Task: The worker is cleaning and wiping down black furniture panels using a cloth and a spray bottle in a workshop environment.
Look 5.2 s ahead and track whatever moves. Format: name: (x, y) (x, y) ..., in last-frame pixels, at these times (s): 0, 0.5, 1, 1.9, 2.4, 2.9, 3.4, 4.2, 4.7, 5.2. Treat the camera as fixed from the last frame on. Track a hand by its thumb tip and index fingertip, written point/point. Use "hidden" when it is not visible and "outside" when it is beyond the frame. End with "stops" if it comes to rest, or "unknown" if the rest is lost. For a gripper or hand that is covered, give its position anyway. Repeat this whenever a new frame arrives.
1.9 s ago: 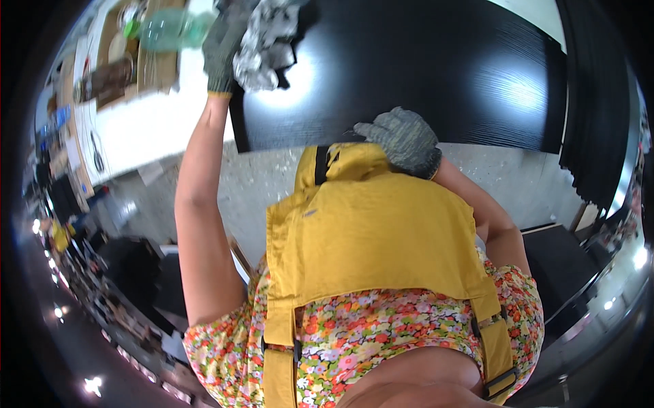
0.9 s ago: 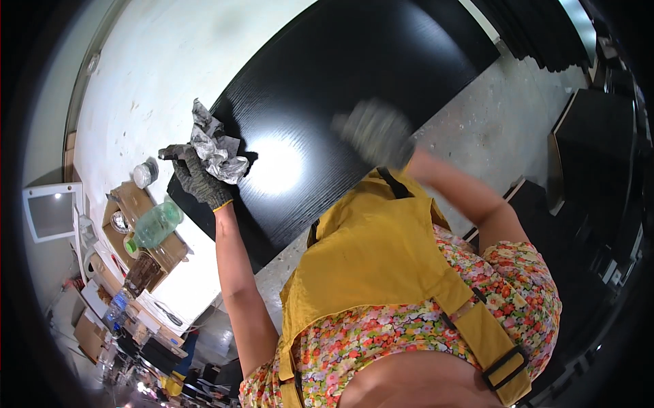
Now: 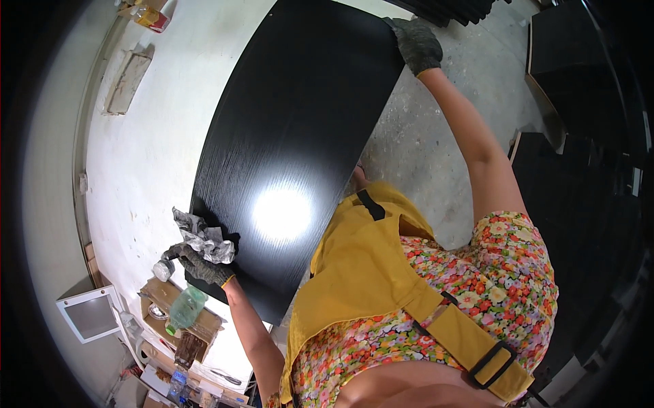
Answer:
thin metal scraper blade: (387, 21) (373, 16) (327, 68) outside (302, 6) (350, 103) (384, 39) (376, 112) (370, 93) (334, 116)
right hand: (401, 32)/(392, 22) (381, 25)/(371, 16) (343, 76)/(327, 68) outside (312, 21)/(295, 15) (362, 112)/(354, 103) (398, 51)/(392, 40) (392, 112)/(378, 111) (384, 104)/(371, 94) (350, 125)/(331, 118)

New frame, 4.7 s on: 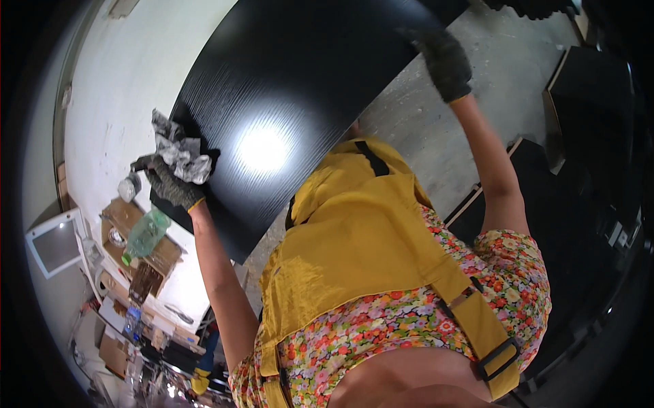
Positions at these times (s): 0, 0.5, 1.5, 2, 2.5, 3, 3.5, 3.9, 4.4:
crumpled grey-white cloth: (182, 153) (182, 154) (189, 149) (183, 156) outside (438, 43) (294, 156) (172, 178) (339, 118)
thin metal scraper blade: (406, 34) (364, 41) (284, 189) (495, 11) (505, 58) (536, 91) outside outside outside
small grey sanding block: (143, 162) (142, 166) (147, 159) (143, 169) outside (465, 6) (272, 175) (149, 196) (327, 75)
left hand: (155, 161)/(155, 158) (154, 161)/(155, 157) (157, 161)/(156, 152) (156, 162)/(153, 153) outside (459, 20)/(453, 4) (290, 171)/(268, 152) (161, 186)/(152, 197) (319, 90)/(303, 71)
right hand: (416, 48)/(406, 35) (379, 55)/(360, 43) (298, 185)/(286, 180) (502, 24)/(503, 18) (503, 73)/(507, 62) (529, 101)/(535, 90) outside outside outside

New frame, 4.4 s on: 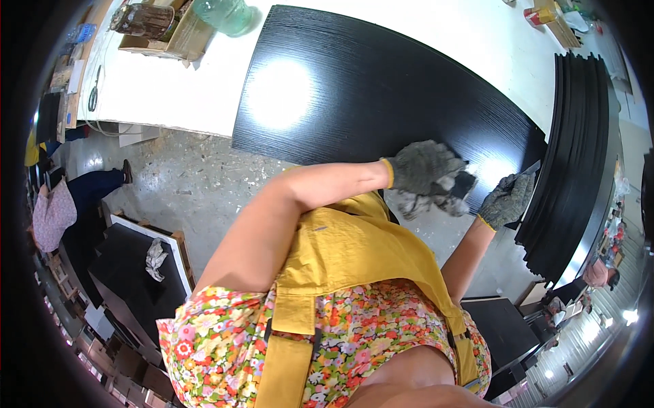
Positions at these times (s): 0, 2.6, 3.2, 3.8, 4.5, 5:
crumpled grey-white cloth: (429, 202) (278, 83) (427, 212) (414, 57) (390, 135) (325, 102)
thin metal scraper blade: (532, 168) (398, 133) (525, 154) (538, 155) (492, 104) (319, 30)
small grey sanding block: (461, 185) (246, 62) (443, 197) (411, 18) (374, 113) (302, 86)
left hand: (448, 181)/(458, 162) (264, 75)/(237, 56) (432, 199)/(443, 176) (411, 50)/(409, 31) (379, 130)/(370, 98) (312, 100)/(288, 77)
right hand: (523, 176)/(527, 166) (396, 148)/(387, 133) (520, 163)/(525, 159) (523, 170)/(530, 160) (489, 116)/(491, 102) (344, 35)/(336, 26)

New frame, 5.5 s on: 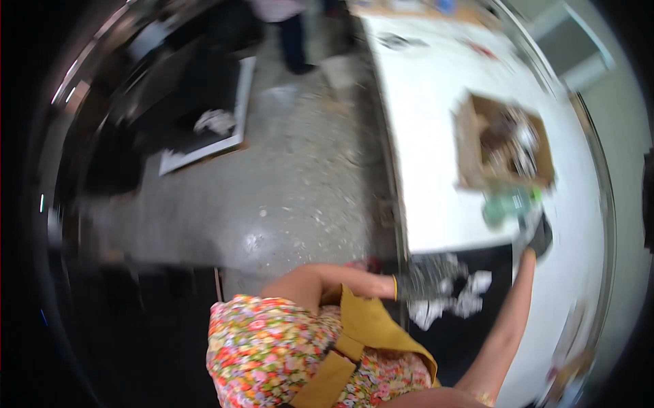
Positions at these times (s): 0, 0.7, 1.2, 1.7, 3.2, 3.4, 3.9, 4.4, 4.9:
crumpled grey-white cloth: (452, 303) (451, 296) (421, 328) (433, 324) (421, 346) (432, 340) (439, 344) (430, 344) (436, 362)
small grey sanding block: (458, 283) (462, 272) (466, 308) (472, 313) (436, 280) (411, 265) (517, 246) (502, 248) (500, 355)
left hand: (448, 295)/(456, 274) (455, 290)/(463, 259) (452, 318)/(468, 293) (440, 329)/(462, 301) (427, 336)/(444, 329) (417, 341)/(431, 338) (424, 345)/(446, 339) (417, 342)/(442, 334) (425, 351)/(449, 357)
right hand: (528, 209)/(529, 206) (529, 250)/(531, 240) (458, 323)/(474, 300) (467, 327)/(482, 308) (428, 289)/(452, 271) (401, 275)/(422, 258) (515, 243)/(522, 245) (506, 253)/(506, 257) (496, 357)/(497, 356)

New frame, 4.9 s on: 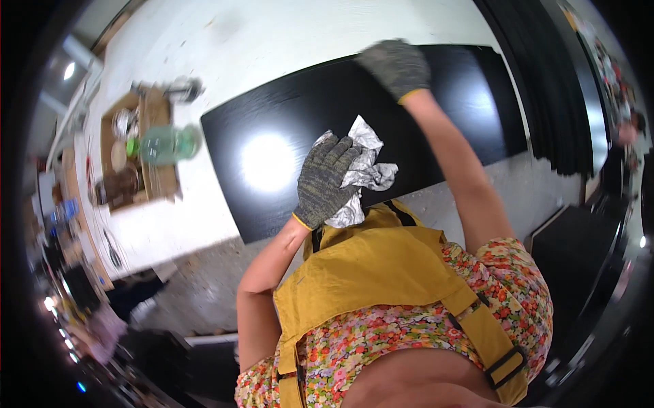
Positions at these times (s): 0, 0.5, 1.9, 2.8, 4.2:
crumpled grey-white cloth: (363, 168) (356, 172) (338, 170) (250, 152) (259, 149)
small grey sanding block: (363, 57) (428, 62) (513, 187) (449, 180) (303, 216)
left hand: (349, 187)/(352, 154) (343, 185)/(352, 152) (331, 177)/(327, 143) (247, 158)/(239, 132) (257, 151)/(247, 129)
right hand: (365, 64)/(366, 61) (433, 60)/(436, 62) (516, 184)/(517, 177) (431, 185)/(439, 179) (309, 215)/(312, 211)

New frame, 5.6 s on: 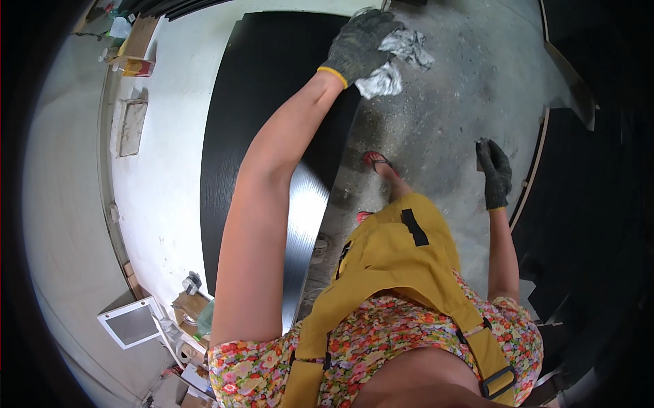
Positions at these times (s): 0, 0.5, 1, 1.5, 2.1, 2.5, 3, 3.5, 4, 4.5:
crumpled grey-white cloth: (393, 61) (363, 163) (318, 301) (292, 306) (221, 265) (226, 180) (276, 23) (359, 55) (259, 87) (224, 274)
small grey sanding block: (481, 155) (452, 123) (289, 133) (300, 132) (318, 137) (300, 155) (294, 223) (293, 235) (306, 207) (314, 181)
left hand: (391, 52)/(401, 27) (359, 152)/(372, 129) (314, 300)/(312, 292) (292, 308)/(267, 312) (218, 267)/(204, 269) (225, 183)/(197, 179) (274, 22)/(247, 10) (360, 47)/(358, 12) (252, 90)/(225, 71) (220, 274)/(203, 269)
right hand: (482, 151)/(489, 142) (451, 121)/(457, 102) (291, 126)/(282, 113) (294, 133)/(294, 109) (316, 139)/(310, 117) (303, 176)/(298, 144) (304, 238)/(283, 204) (306, 253)/(280, 221) (319, 223)/(299, 196) (322, 190)/(302, 169)

